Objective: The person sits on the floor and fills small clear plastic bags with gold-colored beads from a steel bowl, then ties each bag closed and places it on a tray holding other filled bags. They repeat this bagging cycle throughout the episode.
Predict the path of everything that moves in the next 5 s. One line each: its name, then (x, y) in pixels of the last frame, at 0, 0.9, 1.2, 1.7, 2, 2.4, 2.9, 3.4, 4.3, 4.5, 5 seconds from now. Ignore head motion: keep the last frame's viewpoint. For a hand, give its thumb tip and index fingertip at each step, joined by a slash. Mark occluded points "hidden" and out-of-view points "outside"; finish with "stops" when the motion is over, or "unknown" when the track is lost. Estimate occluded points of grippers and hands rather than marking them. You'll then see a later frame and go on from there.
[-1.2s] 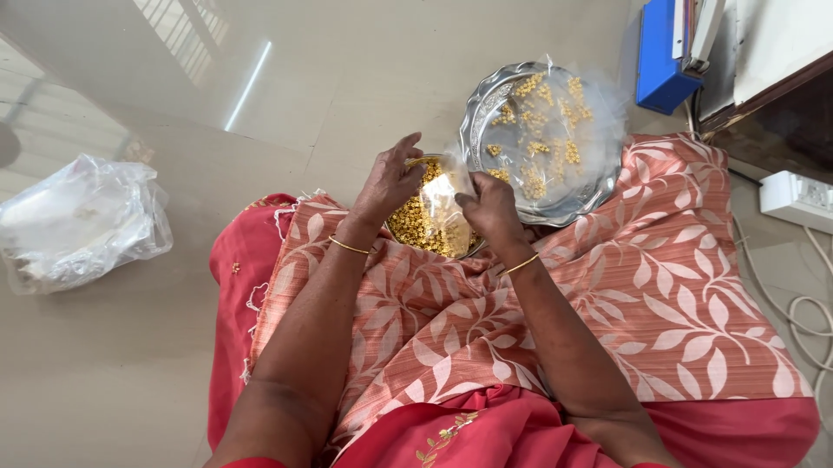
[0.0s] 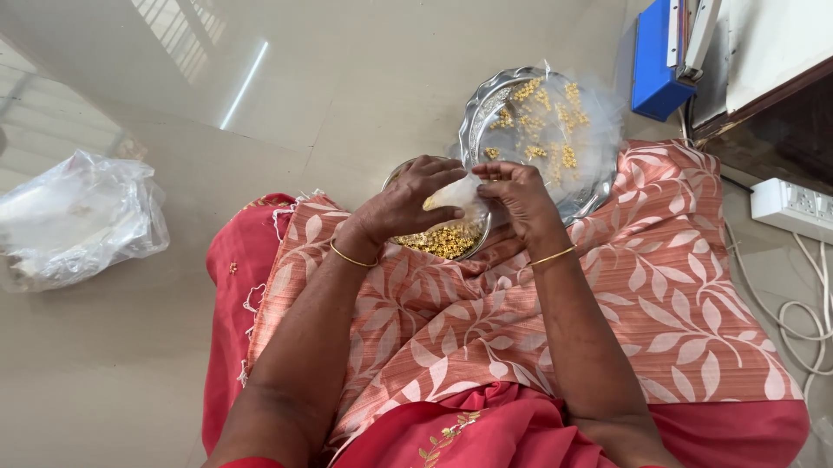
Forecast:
stack of small clear plastic bags: (454, 202) (446, 198) (443, 201) (433, 203) (428, 201) (433, 203) (450, 194) (432, 196) (441, 201) (442, 195) (430, 190)
small clear plastic bag: hidden hidden hidden (396, 130) (402, 135) (399, 135) (399, 133) (419, 151) (376, 124) (380, 123) (420, 151)
left hand: (461, 214)/(463, 168) (440, 166)/(449, 164) (442, 177)/(446, 170) (392, 137)/(395, 135) (396, 144)/(400, 141) (395, 145)/(397, 140) (393, 144)/(398, 140) (420, 152)/(415, 164) (370, 133)/(372, 131) (374, 132)/(376, 130) (406, 148)/(414, 148)
right hand: (479, 189)/(475, 172) (467, 196)/(467, 184) (462, 185)/(459, 182) (448, 221)/(461, 219) (444, 230)/(459, 205) (443, 224)/(465, 205) (482, 202)/(482, 196) (451, 175)/(453, 178) (464, 208)/(479, 186) (463, 200)/(470, 186) (444, 180)/(441, 166)

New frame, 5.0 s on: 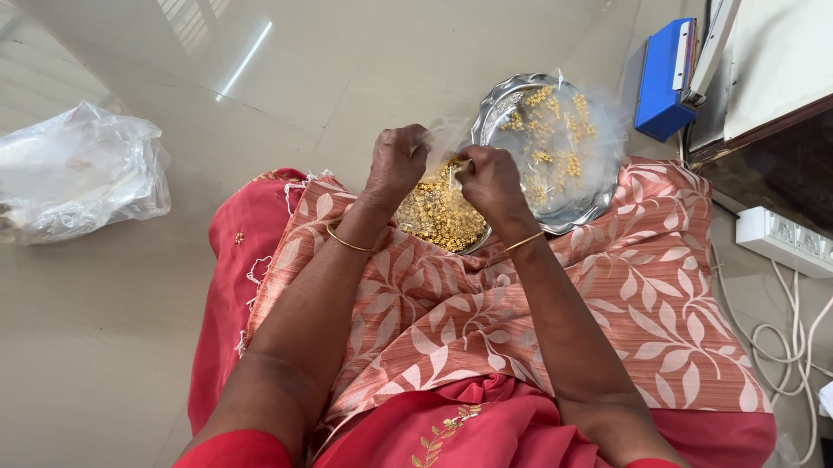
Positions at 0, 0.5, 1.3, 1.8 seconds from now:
small clear plastic bag: (440, 143) (442, 159) (409, 123) (413, 125)
left hand: (426, 138)/(434, 139) (432, 150)/(435, 150) (399, 129)/(398, 128) (400, 130)/(401, 126)
right hand: (460, 174)/(459, 160) (475, 182)/(471, 178) (462, 199)/(466, 187) (473, 184)/(474, 176)

